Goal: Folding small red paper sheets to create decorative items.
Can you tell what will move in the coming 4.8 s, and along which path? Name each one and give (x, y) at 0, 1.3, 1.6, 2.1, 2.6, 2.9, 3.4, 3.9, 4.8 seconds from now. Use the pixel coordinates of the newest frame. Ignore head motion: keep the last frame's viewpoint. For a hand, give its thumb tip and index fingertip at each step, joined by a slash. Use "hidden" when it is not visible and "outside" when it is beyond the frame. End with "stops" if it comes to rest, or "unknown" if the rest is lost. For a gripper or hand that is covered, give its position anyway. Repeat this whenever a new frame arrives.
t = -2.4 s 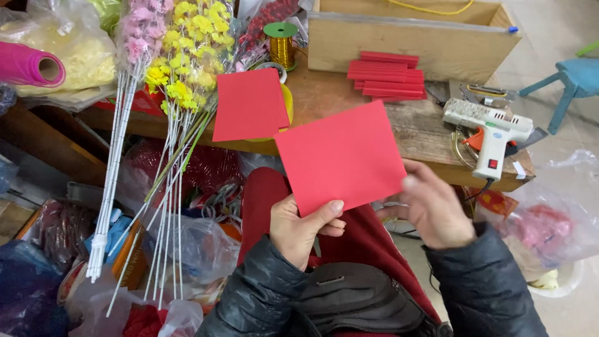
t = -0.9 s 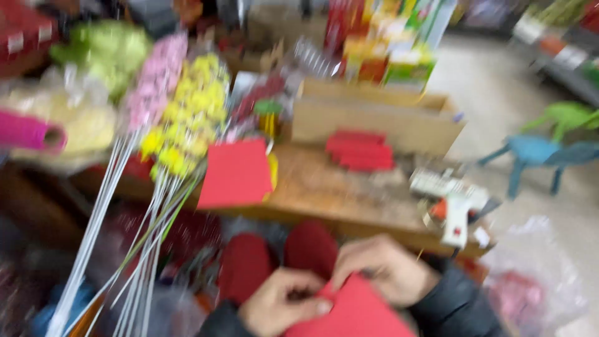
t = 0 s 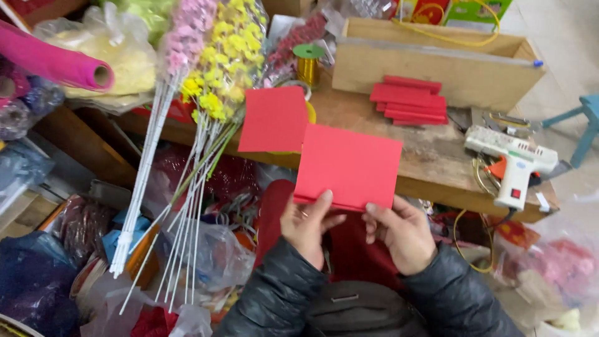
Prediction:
red paper sheet: (348, 168) (356, 175) (357, 175) (361, 175) (368, 168) (374, 169) (361, 170) (357, 177) (366, 174)
left hand: (328, 195)/(317, 184) (334, 206)/(322, 207) (335, 206)/(321, 203) (339, 210)/(321, 188) (348, 213)/(325, 189) (351, 215)/(326, 187) (346, 213)/(321, 186) (354, 216)/(339, 195) (344, 215)/(344, 204)
right hand: (369, 208)/(368, 204) (380, 201)/(388, 204) (382, 203)/(392, 200) (391, 203)/(414, 184) (354, 209)/(360, 210) (363, 207)/(371, 215) (418, 189)/(417, 197) (396, 200)/(398, 197) (403, 204)/(408, 200)

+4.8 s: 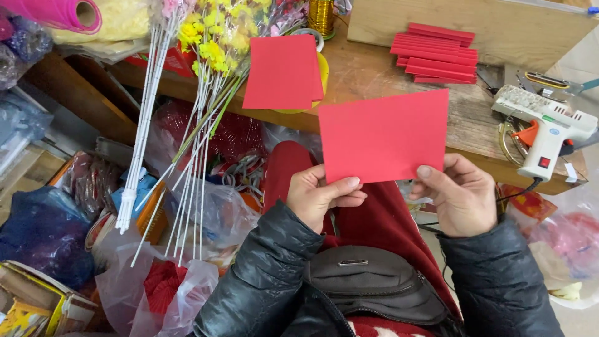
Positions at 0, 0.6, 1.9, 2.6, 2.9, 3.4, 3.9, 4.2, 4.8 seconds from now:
red paper sheet: (384, 138) (390, 125) (349, 138) (391, 129) (370, 155) (382, 170) (401, 251) (388, 226) (378, 211)
left hand: (356, 182)/(356, 169) (353, 176)/(349, 144) (358, 175)/(356, 179) (292, 146)/(300, 142) (347, 189)/(344, 179) (345, 187)/(343, 176) (340, 189)/(362, 183) (365, 207)/(373, 200) (370, 191)/(371, 190)
right hand: (422, 172)/(429, 167) (424, 164)/(426, 161) (373, 185)/(378, 184) (414, 178)/(428, 179) (402, 190)/(408, 182) (403, 193)/(405, 184) (439, 201)/(418, 210) (416, 183)/(401, 163) (395, 181)/(397, 166)

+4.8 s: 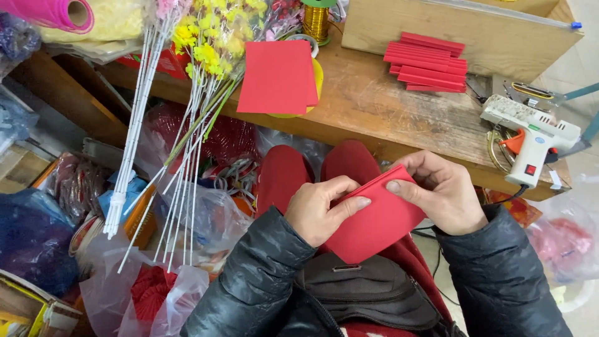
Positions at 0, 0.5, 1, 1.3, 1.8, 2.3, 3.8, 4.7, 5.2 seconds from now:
red paper sheet: (373, 217) (370, 219) (366, 218) (366, 219) (365, 219) (367, 219) (395, 194) (362, 223) (362, 202)
left hand: (365, 197)/(366, 195) (365, 193)/(367, 189) (363, 187)/(367, 193) (366, 186)/(369, 187) (365, 187)/(369, 191) (364, 187)/(368, 192) (361, 187)/(355, 182) (359, 196)/(349, 198) (327, 170)/(319, 169)
right hand: (389, 187)/(391, 172) (383, 181)/(383, 168) (376, 182)/(379, 169) (376, 182)/(376, 167) (375, 183)/(380, 161) (376, 176)/(380, 155) (443, 171)/(470, 147) (367, 207)/(363, 202) (452, 198)/(435, 165)

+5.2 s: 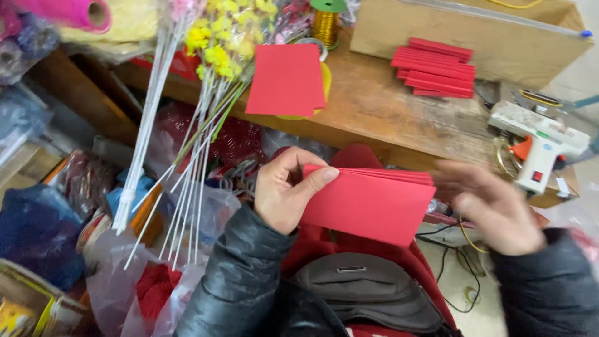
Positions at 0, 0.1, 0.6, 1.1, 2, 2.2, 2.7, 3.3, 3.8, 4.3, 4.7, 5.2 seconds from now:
red paper sheet: (367, 202) (376, 201) (371, 182) (369, 153) (382, 211) (379, 235) (389, 257) (388, 226) (378, 228) (380, 238) (383, 235) (364, 228)
left hand: (333, 170)/(325, 169) (341, 173)/(334, 174) (351, 181)/(344, 175) (359, 185)/(346, 167) (348, 195)/(348, 183) (340, 198)/(348, 196) (371, 243)/(378, 228) (348, 230)/(368, 164) (366, 208)/(365, 196) (365, 208)/(367, 201) (370, 210)/(368, 203) (353, 208)/(347, 203)
right hand: (456, 202)/(440, 168) (414, 210)/(414, 161) (388, 173)/(402, 130) (385, 189)/(388, 186) (420, 199)/(410, 196) (438, 207)/(415, 210) (400, 234)/(385, 207) (405, 215)/(395, 205) (398, 219)/(386, 199) (382, 217)/(371, 208) (375, 217)/(368, 208) (408, 231)/(405, 225)

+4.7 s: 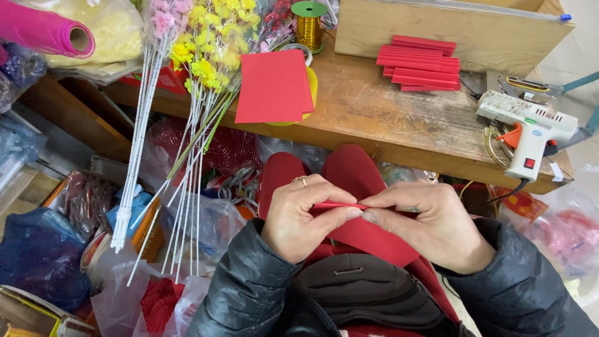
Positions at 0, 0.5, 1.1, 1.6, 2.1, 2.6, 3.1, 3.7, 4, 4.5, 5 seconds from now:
red paper sheet: (373, 234) (355, 229) (375, 210) (383, 225) (371, 239) (371, 238) (370, 237) (401, 193) (385, 190) (355, 205) (355, 207)
left hand: (358, 210)/(356, 204) (341, 210)/(335, 206) (341, 203)/(336, 196) (370, 220)/(368, 203) (375, 210)/(379, 203) (374, 205)/(378, 203) (372, 203)/(376, 200) (353, 199)/(352, 191) (346, 200)/(345, 195) (359, 206)/(349, 200) (357, 208)/(348, 206)
right hand: (365, 217)/(357, 209) (399, 228)/(396, 222) (426, 230)/(419, 195) (417, 214)/(411, 201) (387, 208)/(381, 187) (385, 200)/(377, 193) (381, 194)/(378, 194) (467, 163)/(468, 154) (442, 182)/(449, 142) (368, 203)/(365, 197) (362, 208)/(359, 202)

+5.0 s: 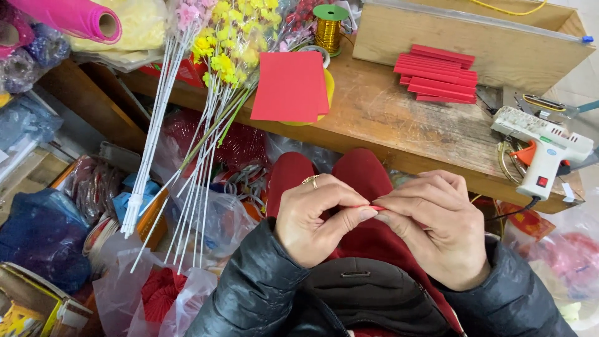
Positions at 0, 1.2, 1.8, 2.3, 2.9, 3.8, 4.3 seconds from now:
red paper sheet: (373, 211) (381, 238) (344, 154) (376, 171) (377, 187) (396, 267) (383, 264)
left hand: (375, 212)/(366, 209) (354, 245)/(356, 238) (340, 173)/(336, 151) (355, 198)/(349, 187) (359, 205)/(353, 188) (370, 250)/(377, 238) (378, 262)/(389, 244)
right hand: (379, 213)/(376, 206) (395, 237)/(390, 231) (379, 207)/(374, 191) (399, 201)/(406, 201) (400, 204)/(403, 195) (408, 234)/(387, 207) (408, 244)/(391, 233)

